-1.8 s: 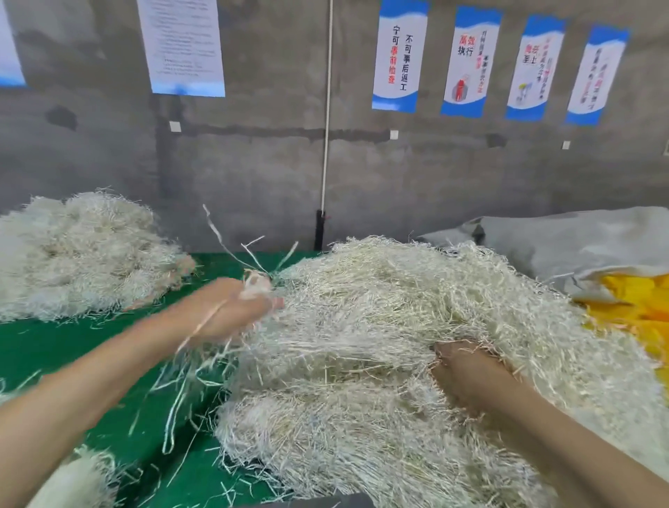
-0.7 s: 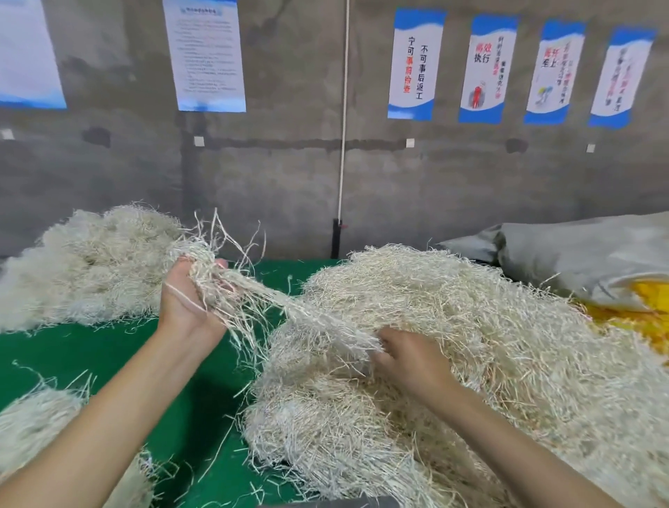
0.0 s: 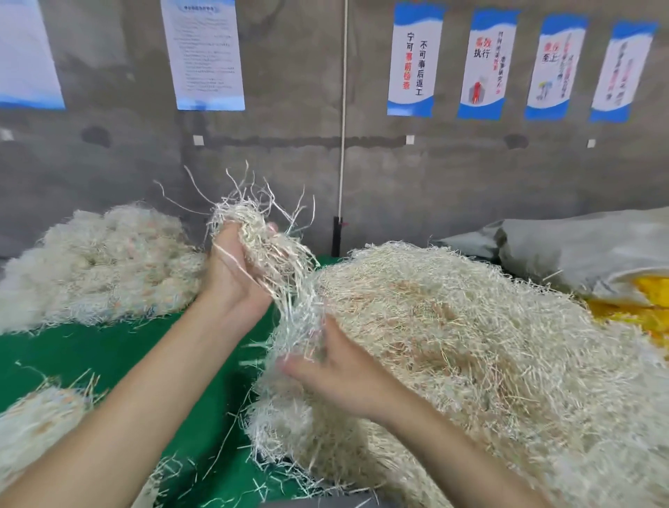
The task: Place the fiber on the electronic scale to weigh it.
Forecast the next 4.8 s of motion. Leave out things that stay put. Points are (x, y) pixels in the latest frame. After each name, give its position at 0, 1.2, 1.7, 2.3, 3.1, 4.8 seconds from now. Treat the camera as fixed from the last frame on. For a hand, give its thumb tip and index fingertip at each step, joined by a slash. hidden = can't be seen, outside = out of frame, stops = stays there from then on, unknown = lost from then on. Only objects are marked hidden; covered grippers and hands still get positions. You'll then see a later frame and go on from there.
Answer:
bundle of white fiber: (267, 251) (238, 266) (276, 316) (320, 350) (367, 423) (321, 440)
left hand: (254, 221)/(272, 228) (237, 262)/(239, 258) (285, 315)/(270, 315) (330, 414)/(331, 340) (336, 498)/(347, 435) (306, 445)/(315, 459)
right hand: (274, 353)/(303, 311) (368, 365)/(367, 380) (326, 400)/(323, 456) (297, 356)/(306, 347) (358, 384)/(349, 393) (285, 504)/(298, 444)

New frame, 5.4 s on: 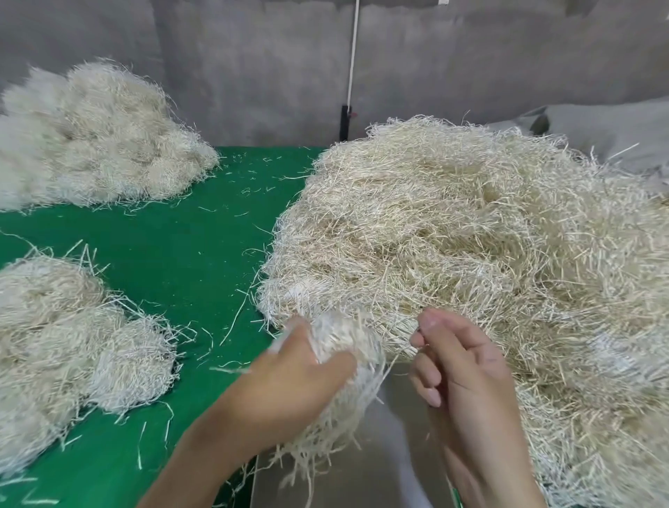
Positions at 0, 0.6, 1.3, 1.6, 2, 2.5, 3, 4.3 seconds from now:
bundle of white fiber: (332, 377) (352, 406) (325, 336) stops
handful of white fiber: hidden hidden hidden hidden (323, 226) (291, 224) (311, 221) (238, 197)
left hand: (351, 359)/(323, 312) (371, 437)/(392, 368) (347, 264)/(352, 269) (375, 273)/(371, 239) (328, 223)/(328, 219) (321, 223)/(319, 219) (312, 236)/(313, 213) (258, 199)/(242, 207)
right hand: (424, 328)/(419, 315) (380, 373)/(362, 360) (396, 263)/(397, 244) (384, 256)/(391, 267) (359, 222)/(352, 192) (401, 266)/(396, 268) (392, 194)/(378, 205) (380, 225)/(387, 234)

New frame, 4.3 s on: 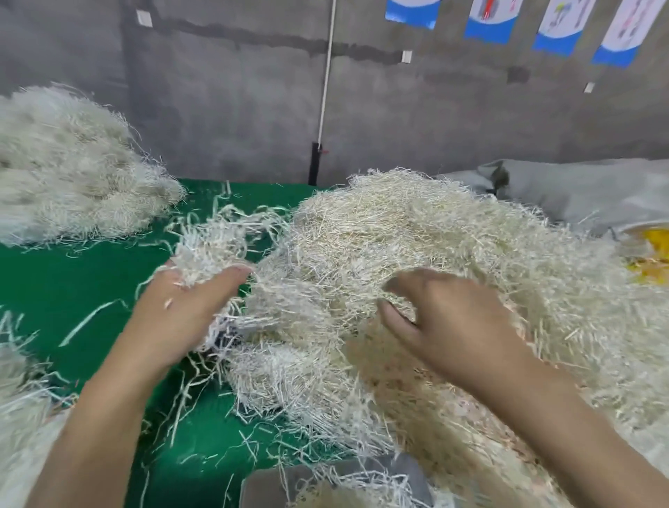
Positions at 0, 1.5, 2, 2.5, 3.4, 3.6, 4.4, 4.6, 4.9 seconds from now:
bundle of white fiber: (350, 492) (350, 492) (350, 492) (350, 492) (350, 492) (350, 492) (350, 492) (350, 492) outside
handful of white fiber: (214, 262) (186, 276) (206, 342) (224, 404) (318, 306) (341, 334) (412, 406) (415, 453) outside
left hand: (239, 268)/(217, 270) (194, 248)/(221, 252) unknown
right hand: (379, 298)/(384, 305) (356, 340)/(359, 334) (328, 326)/(335, 340) (333, 319)/(341, 333) (289, 342)/(284, 255) (336, 331)/(342, 311) (466, 404)/(460, 317) outside/(433, 408) outside/(381, 484)

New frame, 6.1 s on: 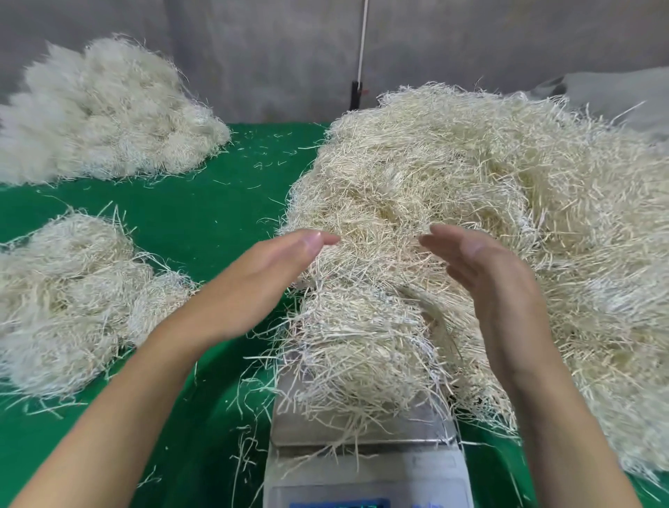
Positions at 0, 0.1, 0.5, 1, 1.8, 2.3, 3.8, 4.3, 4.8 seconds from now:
small tuft of white fiber: hidden hidden hidden hidden hidden hidden outside (355, 19) (389, 224)
left hand: (309, 227)/(347, 226) (309, 212)/(347, 218) (337, 233)/(356, 229) (341, 250)/(362, 238) (318, 202)/(328, 203) (341, 231)/(350, 227) outside (364, 39)/(348, 48) (374, 229)/(373, 231)
right hand: (462, 248)/(426, 231) (490, 240)/(443, 227) (442, 264)/(409, 252) (453, 291)/(422, 271) (444, 209)/(436, 203) (376, 233)/(374, 232) (351, 206)/(363, 210) (388, 139)/(377, 77) (409, 242)/(417, 261)

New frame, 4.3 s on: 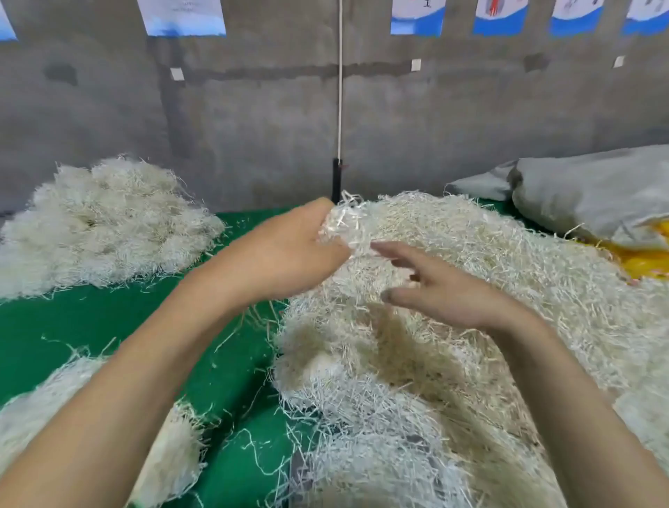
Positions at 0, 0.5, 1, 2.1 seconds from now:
small tuft of white fiber: (345, 222) (391, 405) hidden hidden
left hand: (353, 238)/(340, 240) (379, 420)/(377, 410) (354, 412)/(376, 389) (355, 381)/(364, 377)
right hand: (379, 296)/(364, 240) (412, 432)/(421, 438) (446, 438)/(422, 377) (441, 410)/(404, 372)

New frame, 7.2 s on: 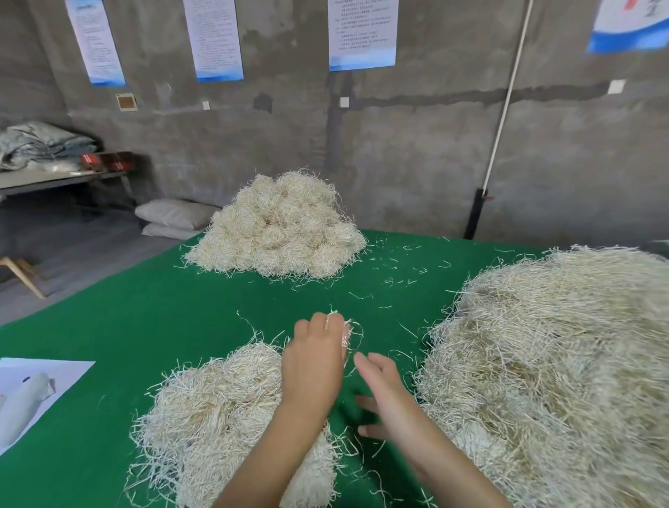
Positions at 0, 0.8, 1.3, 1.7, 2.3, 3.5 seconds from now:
bundle of white fiber: (329, 340) (341, 398) stops
clump of white fiber strands: hidden hidden hidden (556, 328) (587, 427) (408, 327)
left hand: (343, 334)/(338, 328) (544, 443)/(518, 364) (564, 426)/(555, 388) (564, 332)/(560, 313) (638, 428)/(561, 392) (428, 304)/(380, 294)
right hand: (363, 355)/(365, 352) outside outside/(660, 453) (620, 454)/(657, 401) (599, 467)/(599, 454) (632, 485)/(631, 443)

